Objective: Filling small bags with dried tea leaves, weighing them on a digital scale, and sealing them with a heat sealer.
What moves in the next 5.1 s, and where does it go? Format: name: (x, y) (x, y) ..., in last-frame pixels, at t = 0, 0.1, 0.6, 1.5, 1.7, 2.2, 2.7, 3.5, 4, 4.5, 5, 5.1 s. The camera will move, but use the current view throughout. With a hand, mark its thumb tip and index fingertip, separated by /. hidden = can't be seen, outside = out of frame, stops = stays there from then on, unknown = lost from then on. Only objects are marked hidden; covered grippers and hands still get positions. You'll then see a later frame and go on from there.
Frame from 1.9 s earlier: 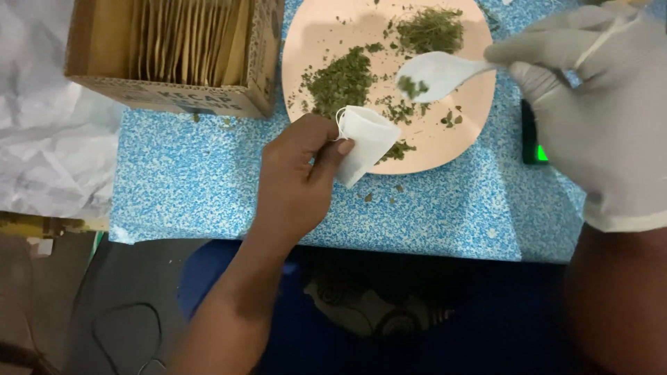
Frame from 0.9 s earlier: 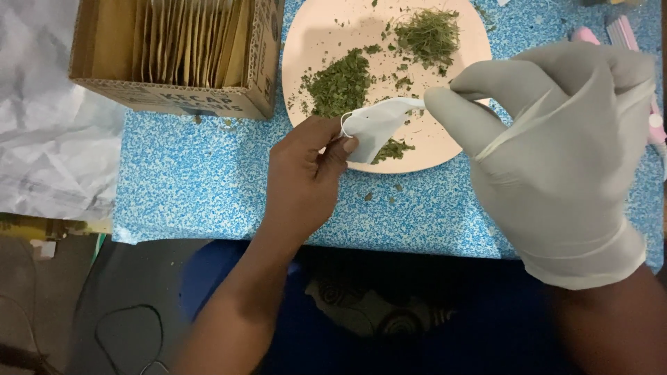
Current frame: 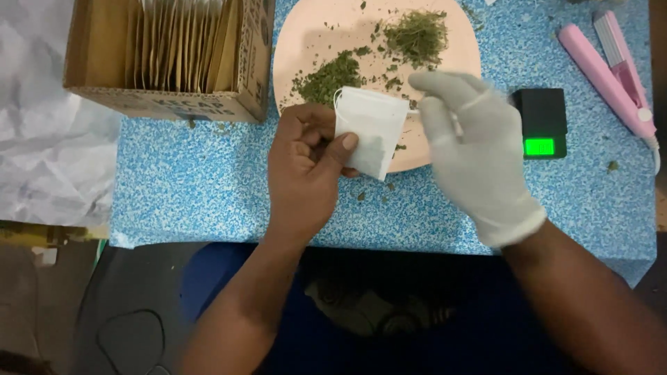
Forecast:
white tea bag: (370, 131) (372, 130) (418, 116) (549, 103) (542, 107) stops
left hand: (350, 136)/(332, 120) (352, 136)/(330, 128) (411, 177)/(419, 146) (406, 164)/(408, 133) (406, 161)/(406, 130) (405, 154)/(408, 130) (405, 152)/(407, 131) (407, 154)/(408, 133) stops
right hand: (429, 101)/(411, 83) (429, 128)/(398, 111) (431, 126)/(425, 125) (571, 110)/(573, 99) (573, 101)/(578, 87) (643, 42)/(624, 75) (639, 39)/(644, 84) (643, 42)/(647, 86) (645, 38)/(637, 74) (638, 38)/(643, 85) (640, 39)/(633, 67) (641, 40)/(634, 68)

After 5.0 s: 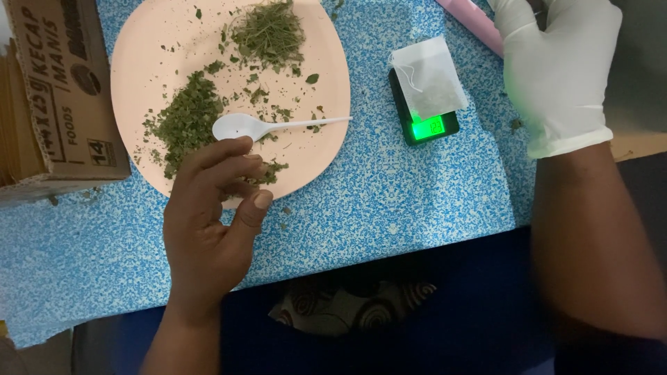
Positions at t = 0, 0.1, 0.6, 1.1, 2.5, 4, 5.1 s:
white tea bag: (429, 77) (429, 77) (429, 77) (429, 78) (295, 181) (255, 150) (259, 152)
left hand: (263, 191)/(256, 162) (262, 190)/(257, 163) (263, 191)/(257, 164) (264, 192)/(258, 163) (310, 210)/(297, 176) (260, 195)/(233, 151) (260, 195)/(235, 155)
right hand: outside/(505, 8) outside/(505, 10) outside/(504, 17) (450, 43)/(449, 10) (330, 168)/(309, 124) (498, 115)/(419, 60) (456, 112)/(432, 41)

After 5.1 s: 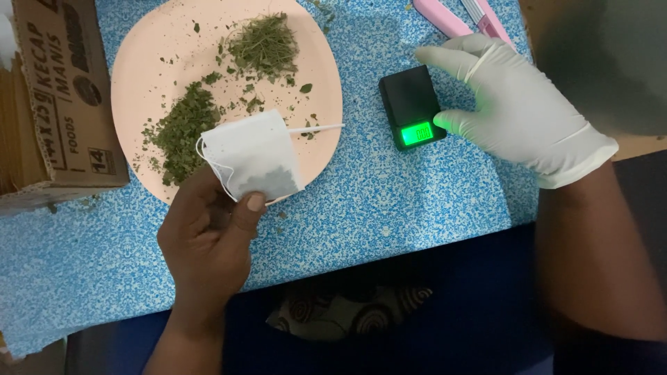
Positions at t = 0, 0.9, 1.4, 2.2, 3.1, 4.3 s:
white tea bag: (253, 158) (284, 169) (382, 86) (414, 83) (413, 90) (413, 90)
left hand: (254, 199)/(230, 161) (284, 209)/(262, 172) (292, 210)/(271, 166) (292, 208)/(276, 167) (292, 209)/(279, 169) (295, 209)/(282, 169)
right hand: (441, 119)/(417, 52) (323, 177)/(310, 115) (414, 94)/(410, 44) (437, 85)/(428, 56) (473, 39)/(476, 35) (461, 29)/(471, 39)

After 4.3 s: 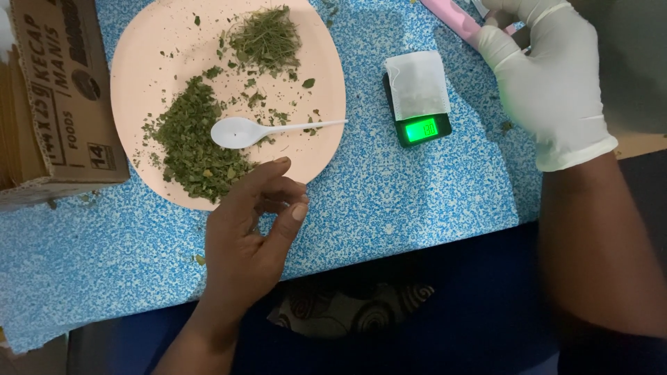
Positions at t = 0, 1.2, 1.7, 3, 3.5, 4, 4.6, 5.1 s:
white tea bag: (418, 84) (414, 86) (404, 85) (311, 234) (238, 170) (252, 162) (265, 183) (273, 190)
pink heat sealer: (468, 24) (468, 24) (468, 24) (468, 24) (474, 17) (446, 10) (283, 169) (278, 170)
left hand: (298, 206)/(285, 165) (296, 205)/(285, 164) (290, 205)/(278, 161) (291, 233)/(299, 190) (222, 171)/(216, 147) (234, 167)/(231, 155) (244, 185)/(247, 167) (253, 188)/(256, 167)
right hand: (469, 23)/(479, 33) (428, 48)/(427, 26) (428, 41)/outside (295, 211)/(269, 172) (459, 53)/(488, 6) (462, 66)/(465, 15) (328, 195)/(316, 122) (328, 189)/(315, 132)

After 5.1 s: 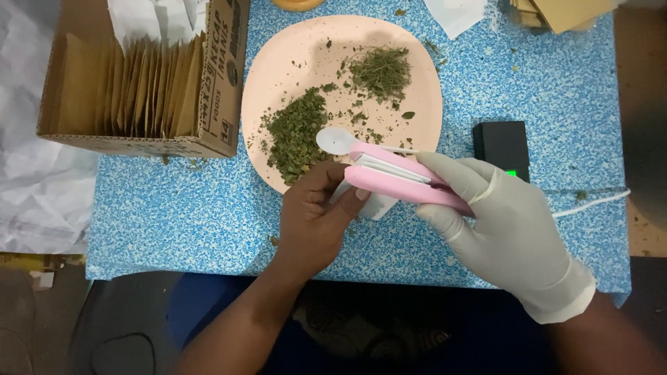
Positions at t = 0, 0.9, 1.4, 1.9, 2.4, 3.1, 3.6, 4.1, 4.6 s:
white tea bag: (373, 196) (373, 178) (411, 142) (409, 141) (407, 143) (407, 143) (405, 143) stops
pink heat sealer: (415, 179) (424, 174) (464, 138) (460, 137) (456, 138) (455, 139) (453, 139) stops
left hand: (362, 189)/(366, 173) (356, 180)/(352, 163) (342, 174)/(343, 162) (348, 177)/(350, 167) stops
right hand: (425, 208)/(425, 156) (433, 187)/(432, 160) (477, 154)/(470, 127) (473, 158)/(472, 126) (472, 156)/(469, 126) (470, 155)/(471, 127) (468, 159)/(470, 126) (467, 157)/(466, 129) (462, 157)/(463, 130)

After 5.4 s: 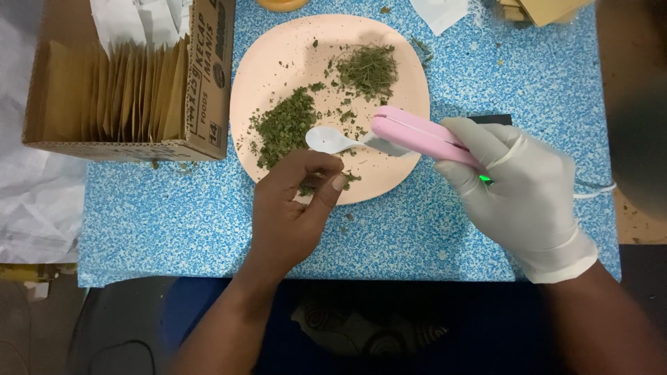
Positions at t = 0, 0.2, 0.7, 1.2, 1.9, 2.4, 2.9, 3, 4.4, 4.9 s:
white tea bag: (388, 145) (387, 145) (386, 146) (385, 147) (385, 148) (384, 148) (384, 149) (384, 149) (381, 153) (372, 159)
pink heat sealer: (432, 139) (432, 139) (431, 140) (430, 140) (429, 141) (429, 142) (429, 141) (428, 141) (425, 145) (419, 152)
right hand: (444, 150)/(440, 129) (445, 150)/(440, 127) (443, 151)/(440, 128) (440, 153)/(440, 128) (439, 155)/(440, 129) (441, 153)/(439, 129) (442, 154)/(440, 129) (440, 153)/(438, 128) (438, 154)/(433, 134) (431, 162)/(429, 138)

